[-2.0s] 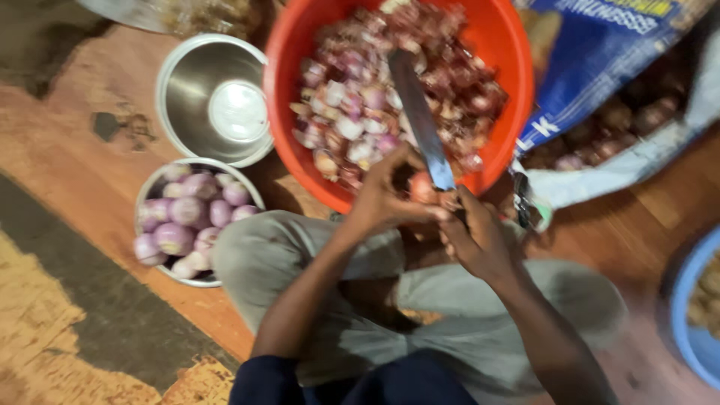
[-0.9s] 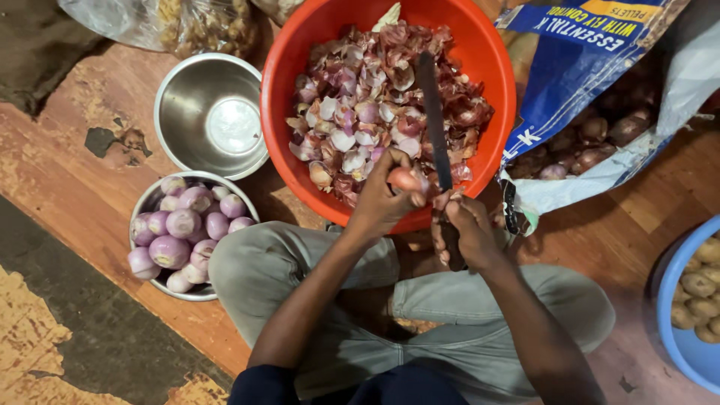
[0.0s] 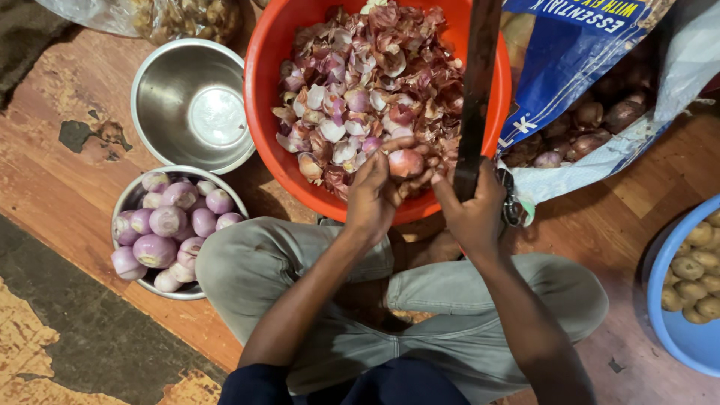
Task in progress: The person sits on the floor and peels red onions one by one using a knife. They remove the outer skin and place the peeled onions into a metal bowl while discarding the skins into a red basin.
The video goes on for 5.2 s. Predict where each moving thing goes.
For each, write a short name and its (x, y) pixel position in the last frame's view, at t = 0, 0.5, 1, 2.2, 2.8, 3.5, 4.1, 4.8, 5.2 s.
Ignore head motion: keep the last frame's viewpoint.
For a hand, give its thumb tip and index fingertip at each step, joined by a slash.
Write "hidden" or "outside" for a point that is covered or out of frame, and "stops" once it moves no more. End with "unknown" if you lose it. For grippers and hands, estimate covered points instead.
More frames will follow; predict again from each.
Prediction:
small red onion: (405, 163) (420, 169) (430, 167) (415, 196) (383, 192) (389, 205) (367, 179) (415, 204) (451, 189)
left hand: (377, 150)/(408, 141) (399, 162)/(420, 158) (403, 176)/(417, 147) (407, 164)/(426, 173) (372, 157)/(400, 178) (376, 170)/(399, 187) (362, 156)/(386, 166) (396, 158)/(412, 169) (434, 205)/(437, 165)
right hand: (437, 177)/(452, 161) (405, 191)/(446, 157) (417, 187)/(450, 157) (404, 213)/(438, 182) (397, 222)/(412, 206) (403, 228)/(419, 219) (424, 203)/(432, 193) (427, 216)/(432, 178) (447, 214)/(461, 169)

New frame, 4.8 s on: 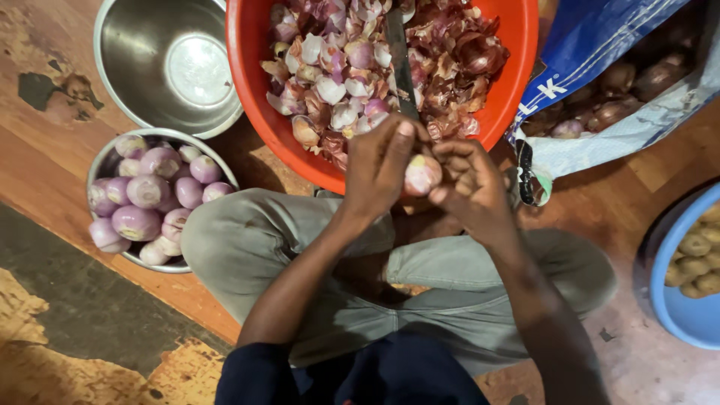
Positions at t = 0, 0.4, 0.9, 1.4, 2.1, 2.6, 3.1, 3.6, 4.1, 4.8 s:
small red onion: (422, 175) (464, 160) (459, 167) (469, 160) (458, 157) (448, 154) (458, 145) (453, 149) (459, 143) (457, 151)
left hand: (404, 124)/(420, 137) (446, 178)/(450, 134) (438, 192)/(448, 142) (428, 181)/(446, 139) (404, 150)/(416, 104) (427, 177)/(432, 137) (416, 160)/(427, 139) (431, 171)/(430, 135) (404, 156)/(420, 129) (432, 173)/(438, 130)
right hand: (434, 189)/(440, 147) (457, 187)/(473, 137) (449, 196)/(474, 144) (464, 185)/(477, 135) (484, 165)/(470, 130) (451, 170)/(454, 124) (475, 161)/(468, 113) (452, 173)/(465, 123) (470, 162)/(471, 114) (478, 156)/(466, 132)

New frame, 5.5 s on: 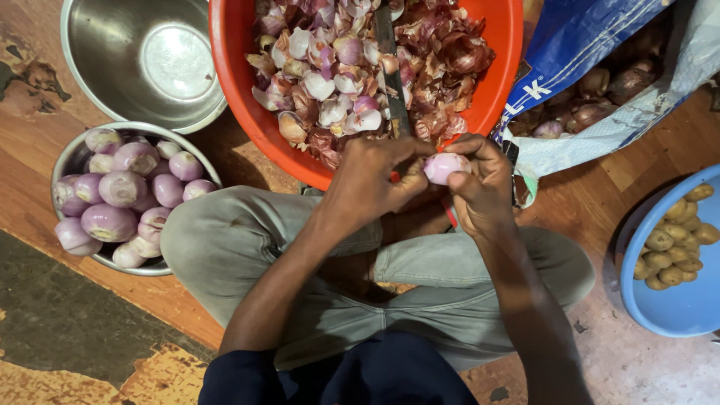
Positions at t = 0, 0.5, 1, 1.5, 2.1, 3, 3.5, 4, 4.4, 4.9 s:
small red onion: (447, 169) (454, 159) (445, 153) (444, 164) (446, 148) (452, 147) (448, 153) (456, 145) (450, 155) (451, 145)
left hand: (421, 177)/(430, 146) (394, 146)/(411, 116) (423, 172)/(428, 136) (419, 167)/(424, 148) (424, 167)/(429, 135) (422, 161)/(431, 123) (428, 169)/(431, 141) (422, 158)/(430, 133) (422, 171)/(424, 154) (414, 159)/(422, 120)
right hand: (450, 175)/(454, 152) (485, 156)/(450, 135) (447, 162)/(464, 135) (450, 170)/(457, 143) (449, 164)/(466, 131) (480, 149)/(462, 130) (448, 163)/(456, 136) (473, 149)/(457, 132) (453, 168)/(451, 134) (478, 146)/(457, 129)

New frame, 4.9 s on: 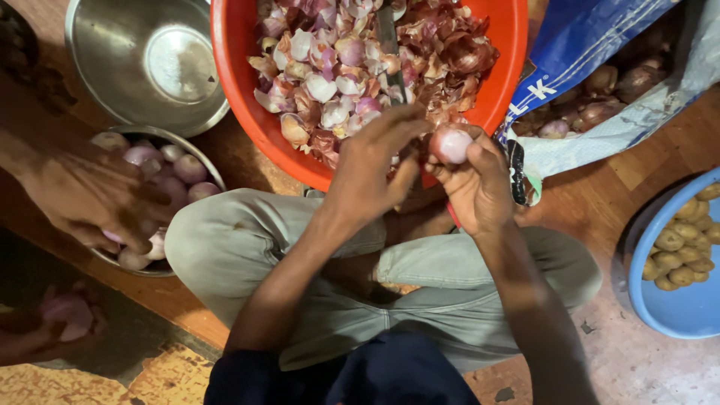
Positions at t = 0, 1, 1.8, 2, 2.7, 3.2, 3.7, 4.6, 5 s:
small red onion: (452, 144) (465, 157) (441, 160) (453, 148) (450, 149) (444, 156) (453, 148) (450, 163) (452, 142)
left hand: (415, 158)/(423, 119) (400, 143)/(412, 118) (422, 166)/(425, 146) (411, 155)/(426, 134) (434, 164)/(433, 132) (422, 167)/(426, 145) (432, 161)/(431, 137) (402, 138)/(412, 115) (430, 161)/(427, 127)
right hand: (479, 146)/(458, 129) (498, 143)/(454, 136) (438, 168)/(440, 121) (470, 152)/(453, 111) (477, 150)/(459, 138) (448, 163)/(455, 143) (472, 156)/(461, 133) (466, 171)/(456, 142) (474, 144)/(457, 123)

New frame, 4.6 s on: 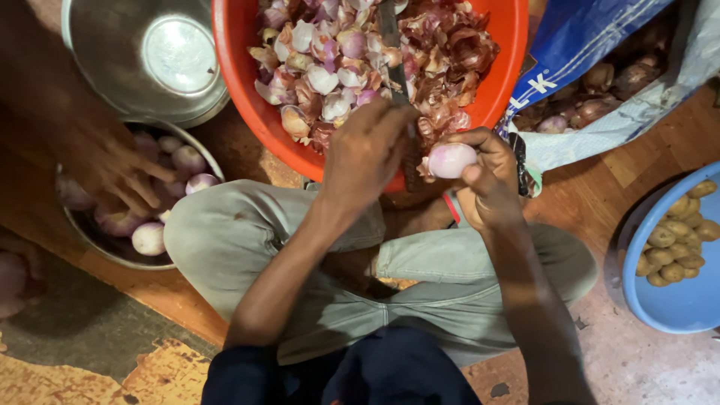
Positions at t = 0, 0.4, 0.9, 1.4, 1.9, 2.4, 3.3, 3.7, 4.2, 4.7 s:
small red onion: (452, 160) (454, 139) (441, 147) (435, 144) (442, 145) (446, 150) (455, 147) (448, 149) (442, 159) (445, 148)
left hand: (404, 134)/(415, 110) (433, 157)/(431, 122) (423, 165)/(423, 134) (412, 149)/(413, 130) (401, 145)/(425, 113) (426, 170)/(433, 133) (414, 154)/(432, 114) (432, 172)/(436, 132) (423, 168)/(434, 139) (427, 156)/(435, 133)
right hand: (468, 167)/(458, 139) (477, 141)/(459, 120) (441, 158)/(452, 130) (433, 157)/(447, 130) (468, 146)/(448, 123) (453, 154)/(453, 121) (484, 144)/(458, 116) (445, 172)/(459, 124) (429, 181)/(450, 136) (441, 171)/(458, 127)

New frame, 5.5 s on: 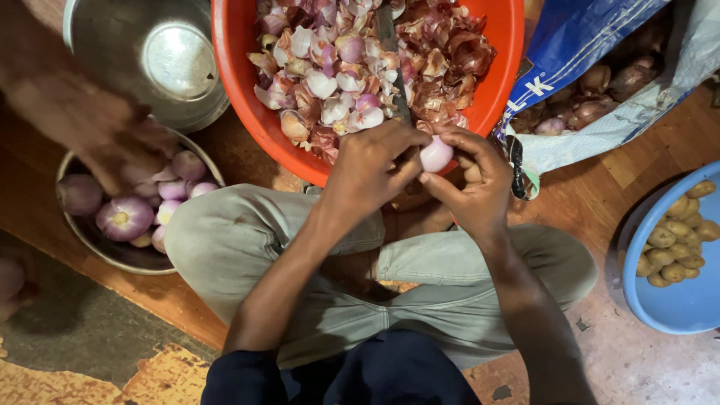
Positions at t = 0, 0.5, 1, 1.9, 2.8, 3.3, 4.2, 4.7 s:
small red onion: (435, 153) (443, 147) (441, 149) (446, 151) (449, 148) (450, 147) (478, 153) (504, 174)
left hand: (419, 158)/(426, 140) (425, 158)/(431, 138) (423, 167)/(425, 147) (428, 170)/(429, 151) (424, 150)/(430, 137) (401, 147)/(401, 144) (429, 152)/(432, 138) (430, 162)/(437, 151)
right hand: (427, 174)/(448, 136) (434, 169)/(455, 129) (432, 170)/(450, 134) (435, 174)/(452, 140) (449, 171)/(469, 130) (456, 167)/(468, 128) (513, 161)/(488, 133) (549, 188)/(527, 134)

